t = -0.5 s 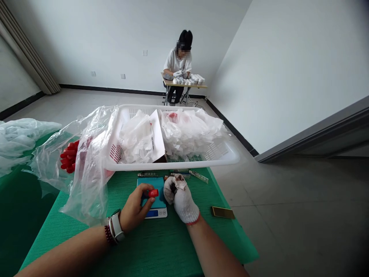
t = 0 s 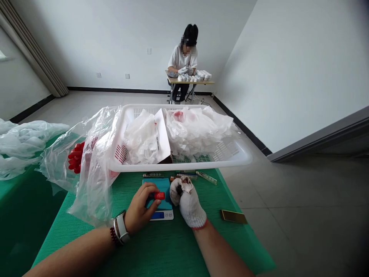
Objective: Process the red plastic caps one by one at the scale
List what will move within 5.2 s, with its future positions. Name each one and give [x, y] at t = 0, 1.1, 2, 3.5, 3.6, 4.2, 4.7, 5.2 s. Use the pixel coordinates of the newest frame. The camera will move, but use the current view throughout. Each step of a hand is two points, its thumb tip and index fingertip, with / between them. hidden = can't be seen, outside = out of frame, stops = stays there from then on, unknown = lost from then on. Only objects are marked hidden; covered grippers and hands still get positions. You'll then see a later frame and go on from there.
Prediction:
red plastic cap: [159, 195] [159, 192] [155, 188] [159, 191] [158, 191] [159, 191] [158, 190] [156, 187]
black lighter: [179, 189] [168, 194] [165, 190] [168, 192] [168, 192] [168, 193] [166, 193] [165, 190]
left hand: [158, 198]/[160, 193] [158, 196]/[159, 190] [156, 190]/[155, 188] stops
right hand: [179, 178]/[174, 194] [171, 183]/[169, 194] [169, 181]/[166, 190] [171, 179]/[168, 191] [171, 179]/[168, 191] [171, 181]/[170, 193] [169, 184]/[167, 195] [170, 182]/[168, 192]

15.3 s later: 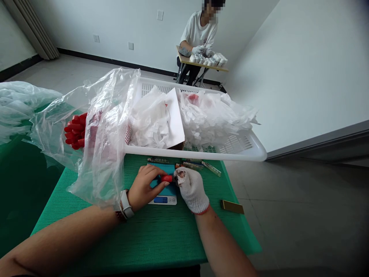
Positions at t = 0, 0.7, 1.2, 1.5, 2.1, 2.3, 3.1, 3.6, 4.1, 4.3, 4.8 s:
red plastic cap: [167, 178] [165, 176] [165, 177] [161, 173] [161, 172] [160, 171] [164, 171] [166, 173] [165, 173] [163, 172] [166, 176]
black lighter: [175, 178] [180, 171] [186, 170] [183, 170] [187, 166] [180, 175] [177, 176] [174, 177] [175, 175] [173, 174] [174, 178]
left hand: [168, 181]/[167, 177] [166, 179]/[165, 175] [162, 179]/[165, 174] [161, 177]/[161, 172] [161, 175]/[161, 169] [160, 174]/[159, 169] [163, 174]/[160, 169] [164, 176]/[165, 170] [164, 176]/[164, 171] [163, 175]/[163, 170] [166, 179]/[166, 173]
right hand: [180, 171]/[176, 181] [174, 168]/[173, 166] [182, 169]/[179, 165] [181, 171]/[178, 166] [184, 167]/[181, 160] [186, 168]/[178, 172] [181, 163]/[176, 173] [180, 166]/[176, 177] stops

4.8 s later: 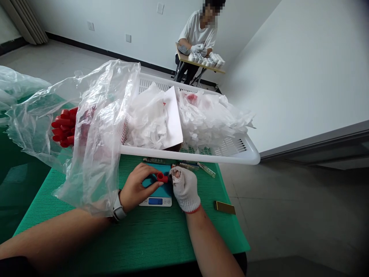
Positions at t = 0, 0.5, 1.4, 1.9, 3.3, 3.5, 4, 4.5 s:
red plastic cap: [162, 178] [161, 177] [161, 178] [160, 178] [159, 176] [158, 175] [153, 169] [154, 167]
black lighter: [170, 179] [170, 177] [170, 180] [169, 179] [171, 178] [172, 176] [173, 176] [177, 173]
left hand: [162, 181]/[162, 175] [161, 180]/[161, 175] [159, 180]/[161, 177] [159, 180]/[159, 178] [159, 179]/[159, 175] [158, 178]/[158, 175] [154, 171]/[152, 167] [155, 168]/[154, 165]
right hand: [176, 170]/[171, 179] [177, 170]/[171, 179] [175, 173]/[170, 181] [175, 174]/[170, 180] [177, 174]/[171, 179] [179, 173]/[173, 173] [177, 171]/[177, 170] [182, 168]/[180, 168]

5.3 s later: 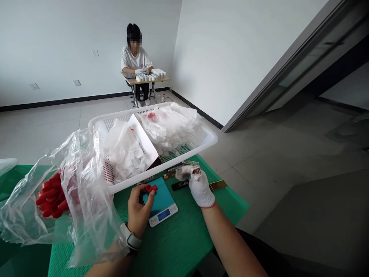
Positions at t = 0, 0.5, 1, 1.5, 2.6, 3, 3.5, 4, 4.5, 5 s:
red plastic cap: [152, 189] [153, 192] [159, 197] [158, 199] [160, 201] [158, 202] [162, 198] [157, 199] [162, 203] [158, 199]
left hand: [153, 190]/[149, 186] [154, 194]/[151, 189] [160, 200]/[157, 196] [161, 202]/[157, 199] [164, 203]/[162, 199] [163, 202]/[157, 204] [162, 201]/[158, 191] [158, 198]/[156, 201] [166, 205]/[161, 203] [159, 199]/[159, 197]
right hand: [192, 169]/[179, 172] [176, 177]/[161, 190] [175, 184]/[164, 196] [175, 190]/[166, 200] [173, 196]/[165, 203] [172, 198]/[169, 209] [174, 194]/[170, 204] [171, 202]/[167, 211] [172, 197]/[171, 209] [170, 196]/[173, 210]

